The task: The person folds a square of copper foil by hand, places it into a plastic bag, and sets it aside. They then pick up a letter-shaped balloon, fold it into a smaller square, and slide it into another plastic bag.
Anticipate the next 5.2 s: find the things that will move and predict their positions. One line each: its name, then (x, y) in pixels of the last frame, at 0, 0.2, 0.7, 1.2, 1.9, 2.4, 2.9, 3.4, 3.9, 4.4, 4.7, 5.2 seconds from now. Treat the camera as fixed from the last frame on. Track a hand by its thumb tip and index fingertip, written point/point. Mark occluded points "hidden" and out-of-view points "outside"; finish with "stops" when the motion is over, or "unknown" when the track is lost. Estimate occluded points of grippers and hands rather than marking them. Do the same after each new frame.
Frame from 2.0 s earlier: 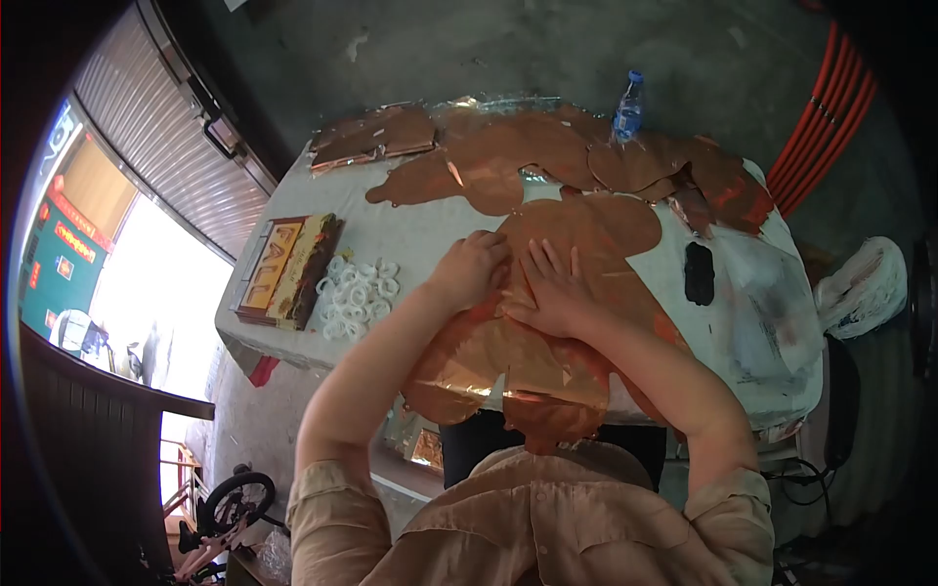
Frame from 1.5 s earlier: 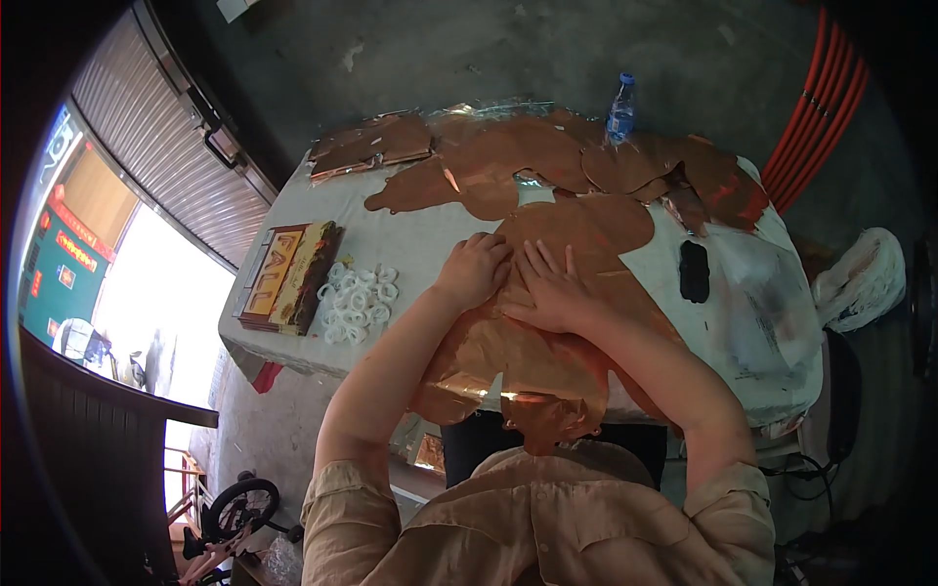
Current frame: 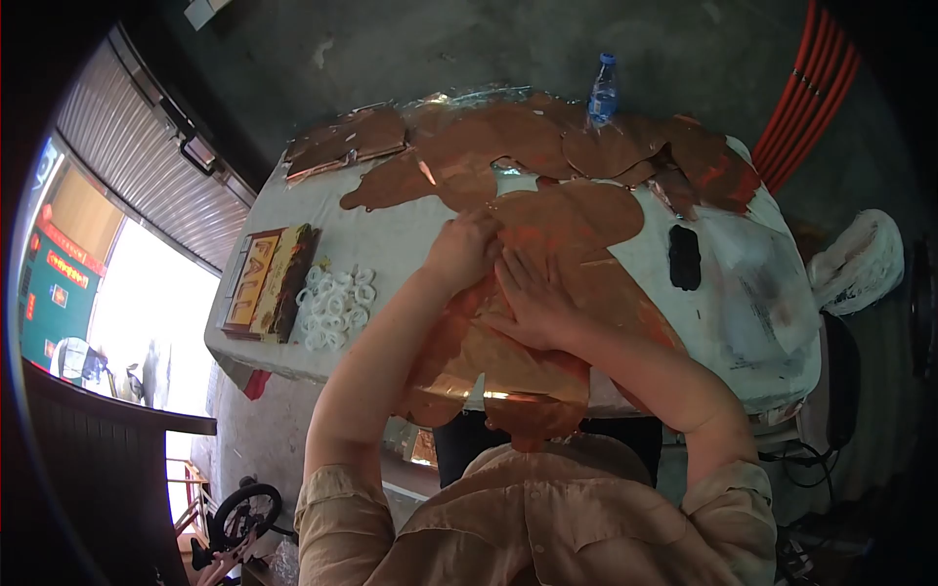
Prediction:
copper foil balloon: (535, 305) (542, 296) (556, 297) (561, 305) (557, 307) (533, 311) (530, 315) (527, 306) (523, 301) (530, 298) (531, 295) (517, 309)
left hand: (498, 246)/(500, 232) (540, 244)/(543, 233) (548, 246)/(551, 225) (559, 257)/(555, 223) (559, 258)/(565, 226) (542, 255)/(551, 233) (538, 255)/(535, 247) (532, 258)/(536, 245) (507, 204)/(512, 195) (563, 219)/(570, 203) (559, 196)/(561, 181) (451, 327)/(437, 309)
right hand: (486, 320)/(502, 256) (484, 320)/(501, 257) (544, 353)/(550, 303) (657, 339)/(673, 329) (625, 309)/(622, 284) (536, 303)/(527, 281) (543, 316)/(564, 261) (539, 289)/(567, 238) (536, 295)/(565, 241) stops

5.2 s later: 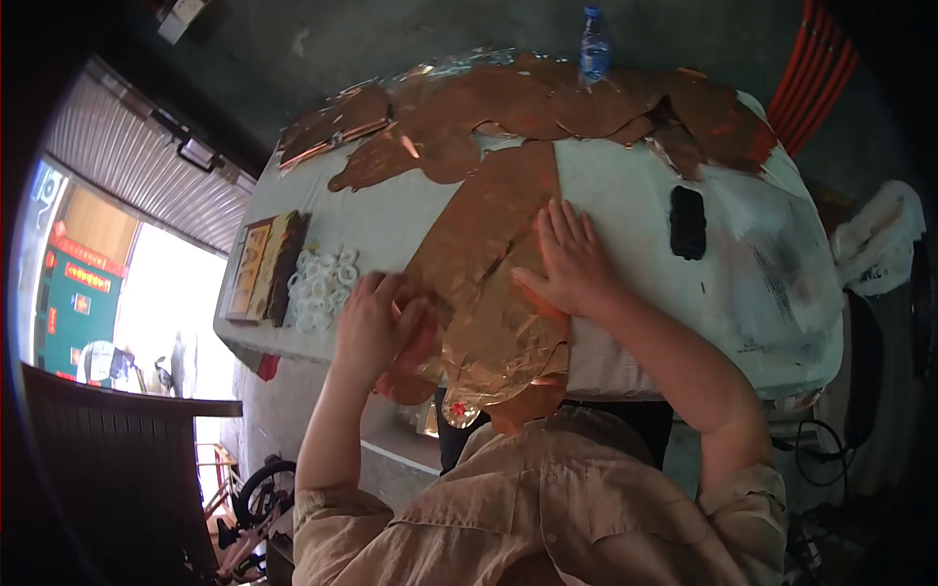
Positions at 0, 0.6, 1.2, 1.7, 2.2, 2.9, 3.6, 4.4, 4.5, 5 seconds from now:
copper foil balloon: (495, 283) (478, 294) (509, 288) stops
left hand: (423, 304)/(410, 287) (382, 373)/(351, 358) (495, 386)/(502, 356) (496, 333)/(491, 268) (492, 345)/(494, 271) (481, 271)/(477, 227) (497, 281)/(484, 210) (476, 265)/(467, 213) (479, 273)/(475, 222) (476, 322)/(486, 275)
right hand: (520, 270)/(548, 209) (520, 268)/(547, 206) (530, 265)/(547, 208) (540, 253)/(548, 207) (526, 252)/(547, 207) (524, 265)/(546, 206) (526, 266)/(545, 208) stops

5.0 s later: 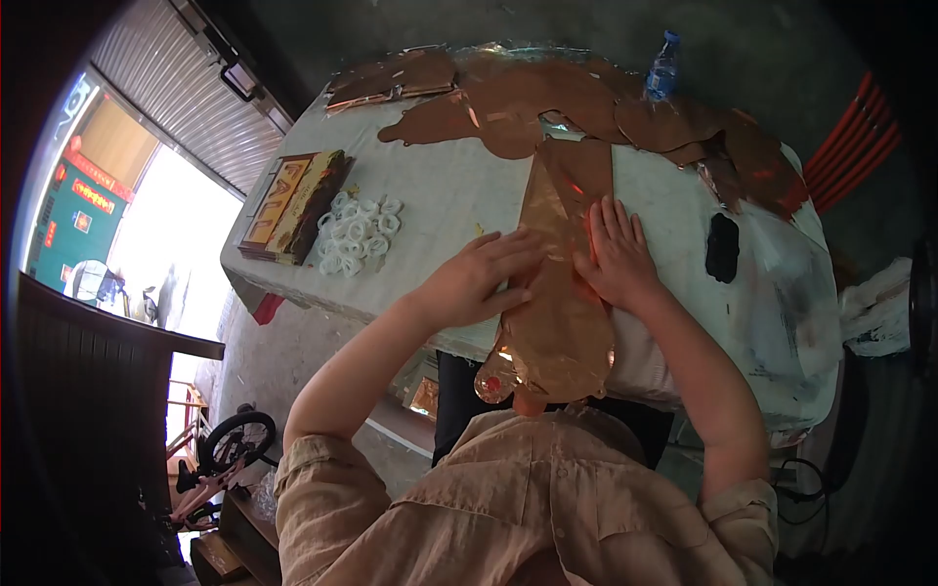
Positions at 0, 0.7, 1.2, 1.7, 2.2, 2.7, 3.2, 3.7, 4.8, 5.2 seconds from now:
copper foil balloon: (560, 272) (560, 298) (567, 287) (564, 282) (565, 294) (567, 229) stops
left hand: (523, 295)/(542, 251) (511, 326)/(536, 310) (516, 318)/(536, 307) (507, 314)/(529, 299) (518, 327)/(543, 316) (537, 257)/(540, 258) (523, 254)/(518, 229) (513, 270)/(507, 234) (539, 286)/(547, 252) (554, 314)/(565, 264)

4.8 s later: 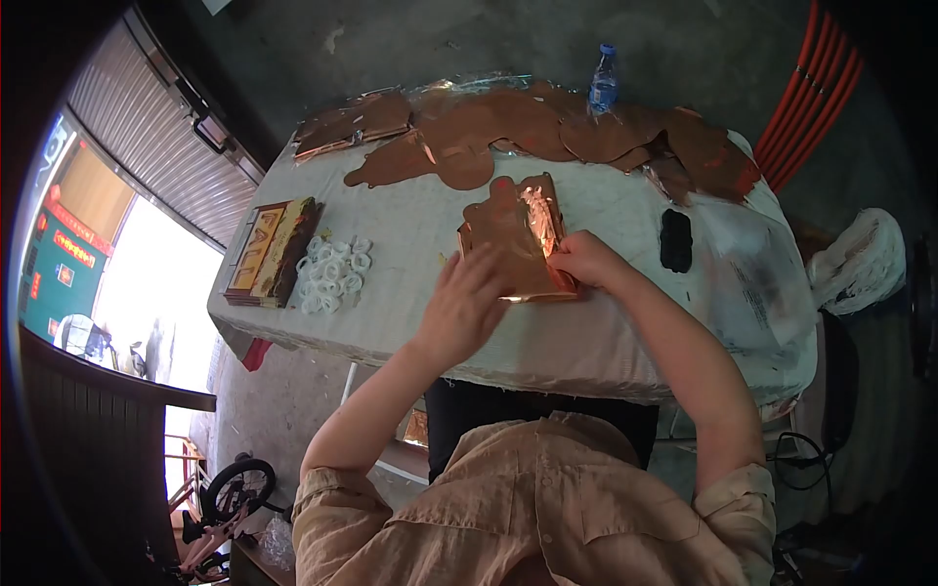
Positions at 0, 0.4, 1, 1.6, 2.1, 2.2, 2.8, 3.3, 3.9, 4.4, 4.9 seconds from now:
left hand: (501, 302)/(504, 270) (518, 326)/(523, 279) (498, 308)/(501, 276) (465, 291)/(480, 272) (483, 269)/(484, 243) (488, 272)/(483, 234) (480, 276)/(470, 221) (470, 279)/(480, 249) (486, 267)/(477, 219) (487, 275)/(472, 208) (486, 273)/(465, 204)
right hand: (546, 261)/(555, 270) (549, 255)/(556, 263) (520, 289)/(533, 238) unknown

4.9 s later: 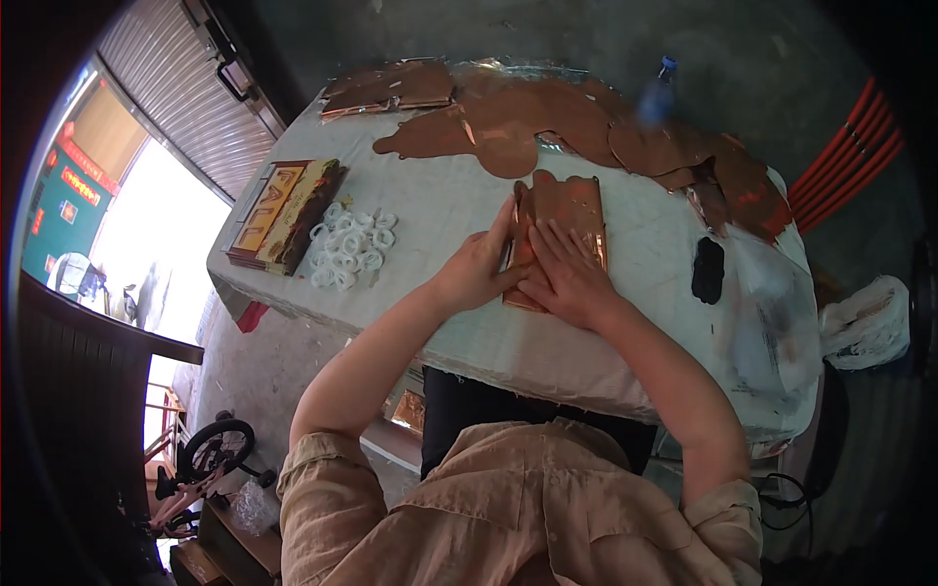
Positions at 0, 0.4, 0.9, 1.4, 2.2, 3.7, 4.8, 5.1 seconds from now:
copper foil balloon: (557, 243) (556, 246) (555, 245) (560, 240) (565, 245) (561, 245) (574, 247) (573, 255)
left hand: (520, 272)/(510, 195) (496, 315)/(510, 297) (493, 302)/(503, 285) (535, 250)/(536, 237) (541, 267)/(545, 249) (548, 267)/(548, 246) (524, 229)/(514, 217) (540, 242)/(533, 246)
right hand: (523, 281)/(535, 225) (521, 285)/(538, 226) (521, 283)/(539, 225) (522, 283)/(543, 226) (629, 255)/(620, 242) (583, 252)/(594, 241) (606, 254)/(603, 243) (604, 259)/(601, 246)

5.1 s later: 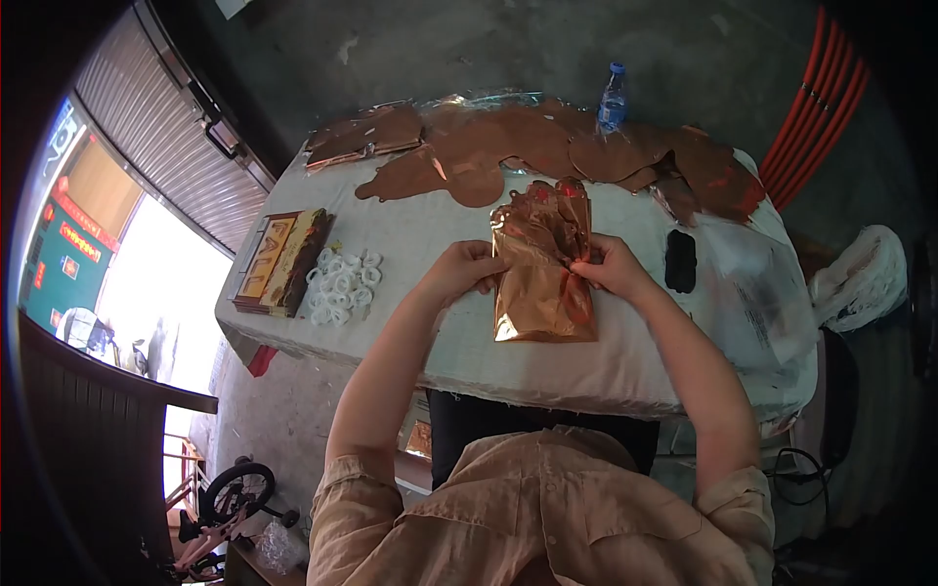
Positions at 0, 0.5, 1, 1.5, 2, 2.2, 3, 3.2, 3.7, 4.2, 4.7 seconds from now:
copper foil balloon: (542, 268) (541, 280) (542, 280) (543, 287) (548, 314) (548, 315) (542, 294) (546, 314) stops
left hand: (508, 261)/(504, 266) (502, 277)/(500, 279) (504, 267)/(500, 270) (502, 272)/(501, 276) (495, 296)/(513, 277) (497, 298)/(514, 273) (503, 271)/(504, 256) (494, 281)/(503, 265) (516, 341)/(530, 314) (518, 346)/(527, 322) (517, 350)/(528, 320)
right hand: (572, 267)/(568, 256) (572, 275)/(572, 271) (572, 277)/(573, 274) (570, 272)/(567, 268) (577, 291)/(579, 285) (578, 293)/(578, 285) (570, 276)/(567, 264) (580, 284)/(575, 276) (580, 287)/(576, 283) (568, 289)/(560, 262) (548, 321)/(548, 272)

